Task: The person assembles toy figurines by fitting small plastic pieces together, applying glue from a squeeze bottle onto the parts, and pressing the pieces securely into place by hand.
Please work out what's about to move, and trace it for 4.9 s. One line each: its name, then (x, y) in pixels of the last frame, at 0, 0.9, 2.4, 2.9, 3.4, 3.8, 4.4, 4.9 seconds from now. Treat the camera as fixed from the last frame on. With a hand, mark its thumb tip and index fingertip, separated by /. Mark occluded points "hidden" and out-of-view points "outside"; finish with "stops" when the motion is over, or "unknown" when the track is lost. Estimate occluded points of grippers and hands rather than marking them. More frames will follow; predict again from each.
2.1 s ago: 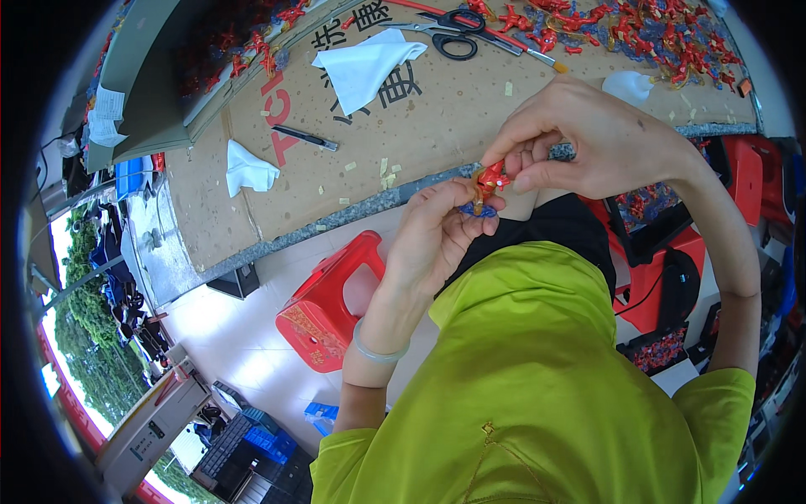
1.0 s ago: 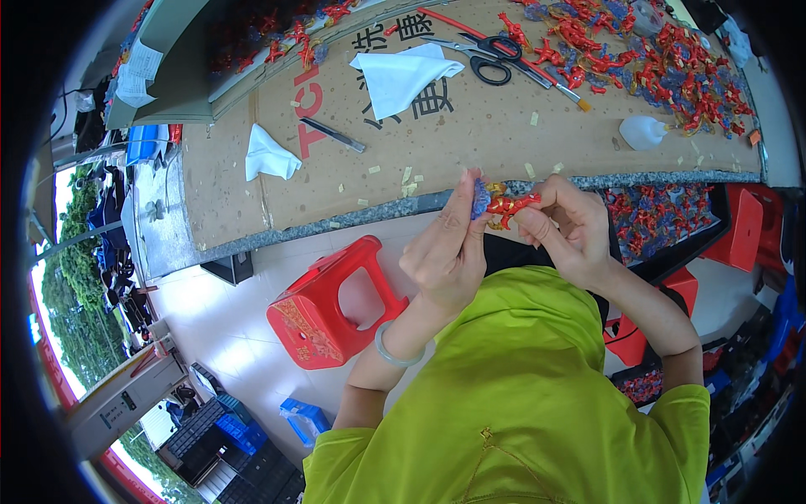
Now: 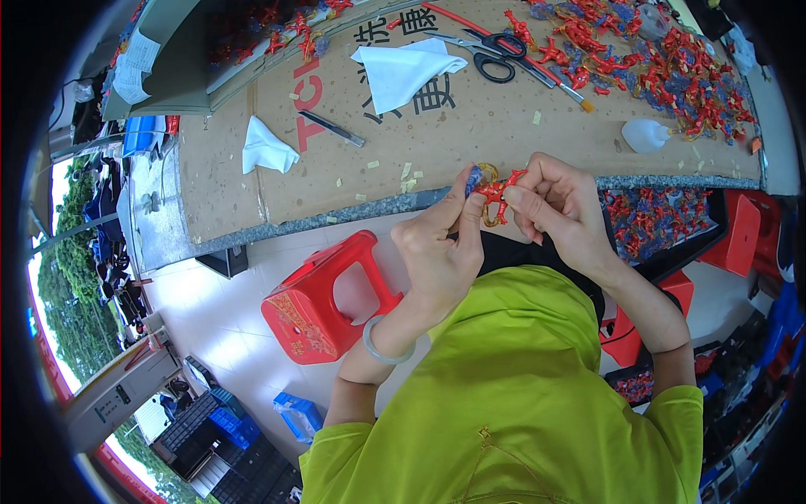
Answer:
red figurine with gold swirl and blue base: (494, 192) (503, 210) (490, 208) (492, 208) (488, 216) (495, 234) (505, 235) (507, 232)
left hand: (475, 194)/(467, 168) (477, 211)/(476, 173) (519, 239)/(465, 172) (508, 220)/(467, 170) (504, 226)/(467, 177) (509, 235)/(475, 187) (512, 232)/(491, 193) (510, 234)/(489, 190)
right hand: (511, 192)/(522, 204) (519, 218)/(531, 226) (511, 221)/(523, 233) (508, 215)/(521, 230) (513, 224)/(520, 233) (533, 217)/(497, 229) (531, 223)/(515, 230) (528, 219)/(510, 228)

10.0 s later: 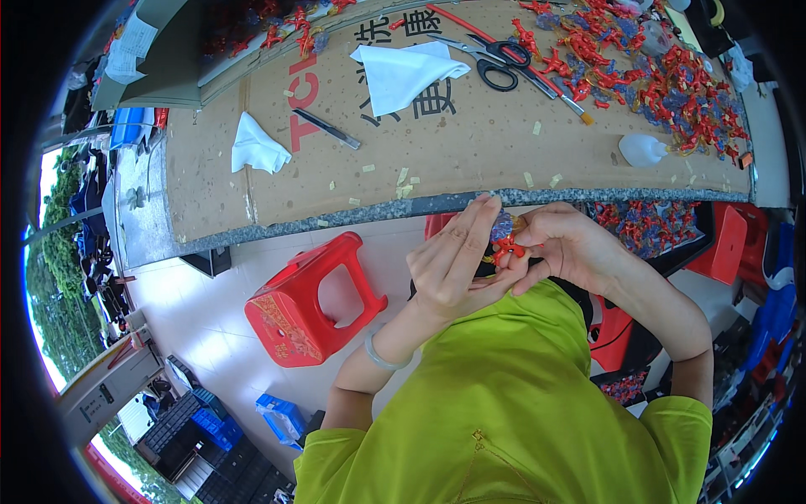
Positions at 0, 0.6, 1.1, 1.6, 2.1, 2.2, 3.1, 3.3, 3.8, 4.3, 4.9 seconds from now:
red figurine with gold swirl and blue base: (506, 239) (506, 239) (512, 241) (498, 226) (487, 227) (488, 227) (484, 205) (484, 205) (492, 223) (495, 220) (495, 229)
left hand: (505, 245)/(491, 199) (509, 245)/(491, 197) (513, 246)/(496, 199) (510, 242)/(488, 195) (451, 208)/(509, 220) (452, 208)/(509, 223) (467, 205)/(493, 196) (476, 215)/(489, 200) (493, 237)/(490, 238) (500, 234)/(498, 231) (496, 241)/(497, 242)
right hand: (527, 231)/(504, 234) (527, 228)/(507, 236) (532, 228)/(512, 236) (544, 199)/(528, 215) (527, 207)/(501, 189) (521, 205)/(495, 190) (511, 191)/(500, 182) (512, 195)/(504, 186) (508, 214)/(503, 208) (514, 216)/(508, 205) (510, 215)/(508, 214)

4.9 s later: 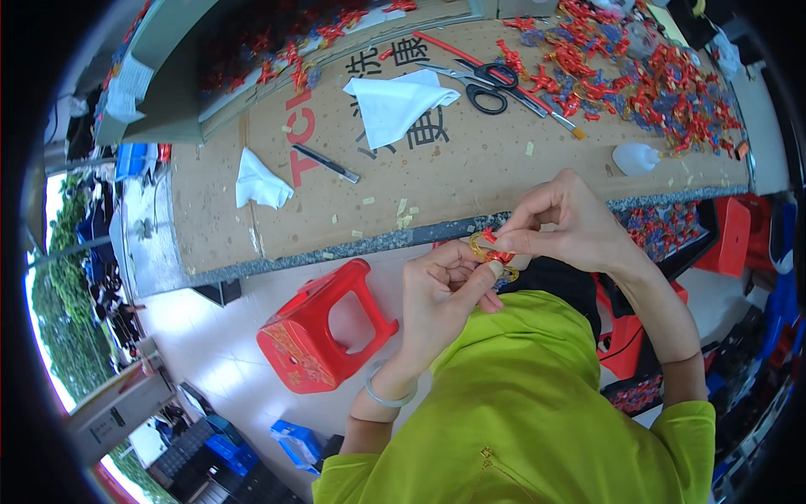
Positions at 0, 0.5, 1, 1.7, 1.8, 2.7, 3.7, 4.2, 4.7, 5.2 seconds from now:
red figurine with gold swirl and blue base: (494, 253) (486, 258) (488, 248) (487, 242) (487, 242) (484, 234) (492, 240) (486, 242) (484, 234) (481, 232)
left hand: (495, 264)/(496, 265) (476, 266)/(479, 270) (488, 262)/(481, 256) (488, 259)/(478, 254) (488, 259)/(479, 252) (476, 244)/(478, 241) (476, 241)/(487, 249) (469, 240)/(484, 253) (475, 242)/(483, 243) (483, 247)/(483, 239)
right hand: (507, 239)/(505, 237) (492, 242)/(495, 243) (521, 246)/(507, 232) (520, 237)/(506, 227) (519, 238)/(505, 226) (513, 222)/(502, 208) (518, 237)/(497, 211) (514, 239)/(488, 215) (513, 231)/(495, 212) (503, 230)/(500, 217)

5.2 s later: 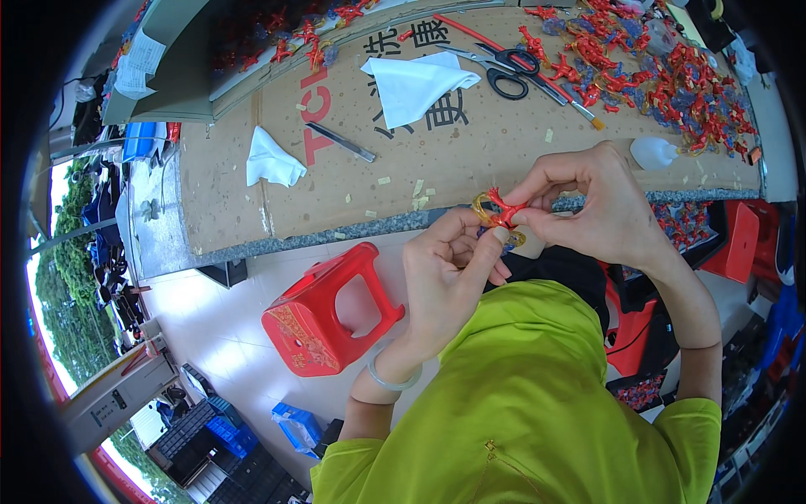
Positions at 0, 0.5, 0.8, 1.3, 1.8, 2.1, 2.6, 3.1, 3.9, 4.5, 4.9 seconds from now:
red figurine with gold swirl and blue base: (500, 217) (498, 218) (500, 213) (504, 211) (499, 210) (502, 209) (517, 209) (512, 201) (518, 224) (520, 174) (499, 191)
left hand: (501, 232)/(501, 224) (500, 235)/(496, 223) (496, 233)/(488, 213) (498, 232)/(491, 212) (497, 232)/(489, 213) (493, 227)/(486, 210) (474, 213)/(473, 178) (503, 226)/(498, 197) (507, 240)/(489, 215) (468, 207)/(429, 168) (471, 199)/(486, 179)
right hand: (523, 216)/(520, 203) (532, 220)/(524, 205) (528, 213)/(524, 201) (529, 209)/(531, 199) (527, 212)/(531, 203) (533, 208)/(529, 199) (552, 188)/(535, 183) (544, 176)/(533, 168) (537, 208)/(527, 197) (558, 166)/(534, 153) (536, 186)/(518, 178)

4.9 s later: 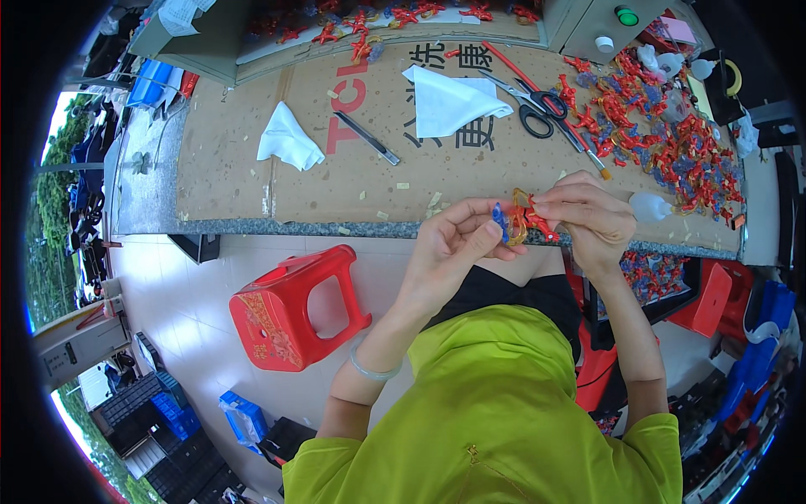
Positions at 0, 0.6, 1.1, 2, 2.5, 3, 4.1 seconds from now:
red figurine with gold swirl and blue base: (520, 218) (512, 218) (511, 224) (512, 225) (530, 268) (532, 274) (536, 273)
left hand: (496, 220)/(507, 204) (494, 229)/(496, 212) (490, 226)/(498, 209) (490, 235)/(497, 211) (507, 289)/(505, 246) (512, 291)/(513, 253) (515, 283)/(518, 248)
right hand: (551, 219)/(541, 209) (538, 224)/(531, 191) (538, 231)/(533, 201) (535, 237)/(536, 205) (563, 275)/(569, 242) (563, 283)/(562, 255) (549, 282)/(561, 253)

